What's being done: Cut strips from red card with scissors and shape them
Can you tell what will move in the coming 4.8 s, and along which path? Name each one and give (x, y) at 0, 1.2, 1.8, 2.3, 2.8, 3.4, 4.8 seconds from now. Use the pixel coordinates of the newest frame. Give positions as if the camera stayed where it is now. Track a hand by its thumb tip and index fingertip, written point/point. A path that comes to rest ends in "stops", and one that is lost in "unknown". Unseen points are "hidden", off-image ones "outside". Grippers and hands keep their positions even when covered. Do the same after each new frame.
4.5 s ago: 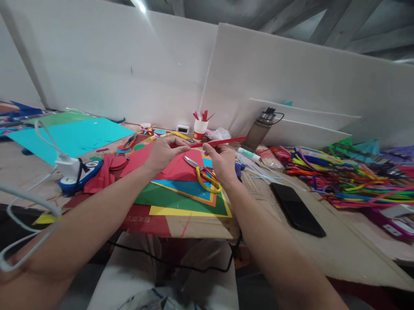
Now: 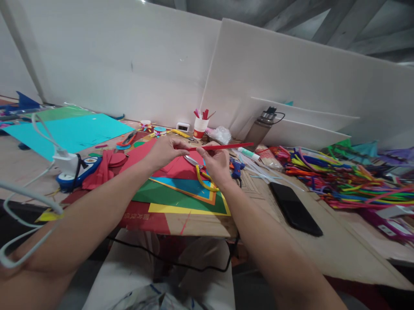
red card strip: (219, 147) (222, 144) (222, 145) (224, 145) (227, 147) (227, 147) (227, 152)
left hand: (191, 152)/(192, 151) (192, 149)/(188, 147) (192, 141)/(189, 144) (194, 145)/(192, 148) (196, 151)/(197, 151) (196, 150)/(195, 154) (194, 139)/(190, 142)

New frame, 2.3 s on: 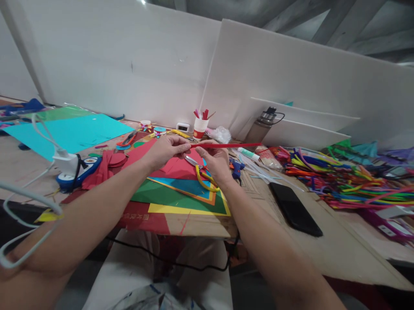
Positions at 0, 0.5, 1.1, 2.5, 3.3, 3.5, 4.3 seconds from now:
red card strip: (224, 146) (227, 148) (227, 147) (227, 153) stops

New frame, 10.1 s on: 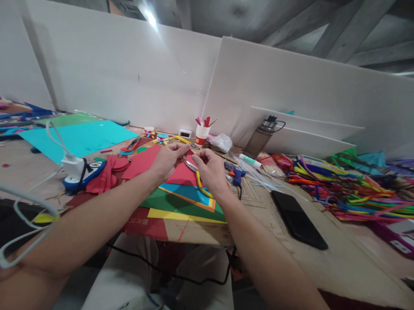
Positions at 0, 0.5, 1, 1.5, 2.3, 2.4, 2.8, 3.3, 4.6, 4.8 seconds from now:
red card strip: (195, 152) (191, 153) (193, 154) (191, 153) (190, 156) (197, 174) (199, 177) (203, 179) (198, 183) (197, 184)
left hand: (192, 144)/(188, 150) (192, 144)/(191, 151) (195, 150)/(189, 155) (188, 141)/(185, 146) (188, 144)/(180, 149) (189, 146)/(181, 151) (193, 153)/(185, 155) (195, 153)/(187, 158) (191, 150)/(187, 154) (192, 150)/(185, 154)
right hand: (193, 155)/(194, 160) (194, 155)/(195, 160) (193, 156)/(194, 161) (194, 156)/(195, 162) (192, 158)/(191, 164) (190, 159)/(189, 166) (189, 159)/(188, 166) (191, 158)/(190, 163) (187, 161)/(189, 170) (187, 161)/(188, 169)

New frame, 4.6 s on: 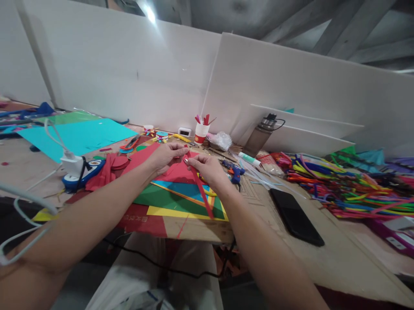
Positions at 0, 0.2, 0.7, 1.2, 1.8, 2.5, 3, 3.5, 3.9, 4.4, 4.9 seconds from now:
red card strip: (197, 181) (196, 182) (191, 179) (181, 168) (169, 157) (165, 153) (162, 161) (168, 178) (170, 180) stops
left hand: (190, 148)/(186, 153) (191, 148)/(184, 152) (184, 145)/(181, 150) (170, 138)/(167, 140) (155, 133)/(152, 133) (151, 132)/(149, 132) (169, 133)/(168, 132) (200, 155)/(198, 145) (202, 159)/(196, 163) (201, 158)/(197, 162) (203, 160)/(196, 166)
right hand: (186, 159)/(188, 168) (186, 159)/(187, 167) (182, 164)/(183, 170) (178, 170)/(179, 175) (176, 172)/(178, 175) (174, 172)/(179, 180) (184, 156)/(183, 166) (196, 147)/(195, 156) (200, 150)/(199, 156) (207, 144)/(204, 152) (198, 151)/(200, 159)

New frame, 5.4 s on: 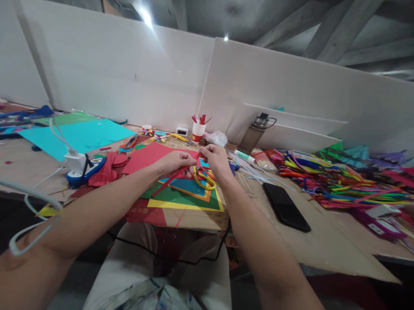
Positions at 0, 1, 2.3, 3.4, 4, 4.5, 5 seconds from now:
red card strip: (175, 175) (174, 174) (182, 174) (195, 163) (195, 157) (195, 163) (190, 167)
left hand: (199, 161)/(194, 166) (197, 158)/(191, 163) (198, 160)/(197, 169) (200, 163)/(198, 172) (196, 160)/(197, 167) (201, 165)/(201, 172) (200, 160)/(199, 169)
right hand: (200, 147)/(201, 154) (192, 149)/(196, 156) (196, 147)/(200, 156) (212, 138)/(212, 148) (191, 152)/(193, 158) (201, 145)/(200, 151) (199, 145)/(197, 153)

